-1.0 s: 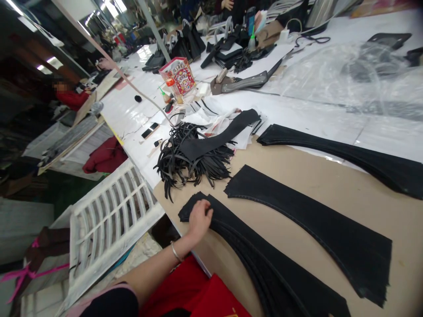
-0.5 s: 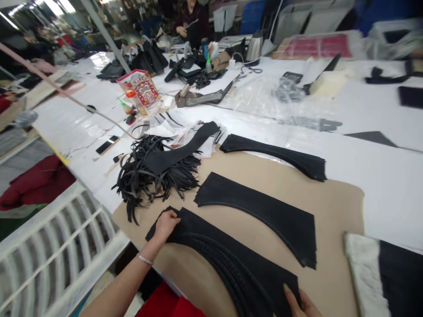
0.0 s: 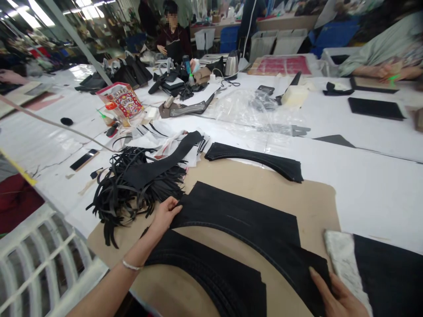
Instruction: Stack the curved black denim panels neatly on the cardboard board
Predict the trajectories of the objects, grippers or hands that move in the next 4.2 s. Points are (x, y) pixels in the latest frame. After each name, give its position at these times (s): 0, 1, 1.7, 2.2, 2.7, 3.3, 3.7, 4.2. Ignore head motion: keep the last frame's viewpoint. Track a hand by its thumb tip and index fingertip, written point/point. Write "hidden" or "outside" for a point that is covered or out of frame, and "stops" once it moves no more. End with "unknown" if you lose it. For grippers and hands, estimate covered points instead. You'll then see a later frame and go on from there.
curved black denim panel: (246, 227) (237, 211) (240, 213) (246, 216) (245, 215) (236, 212) stops
left hand: (183, 207)/(176, 209) (196, 203)/(189, 204) (194, 203)/(189, 205) (188, 204)/(187, 205) (188, 205)/(187, 205) (193, 200)/(186, 195) (194, 200)/(187, 197) (195, 201)/(191, 200)

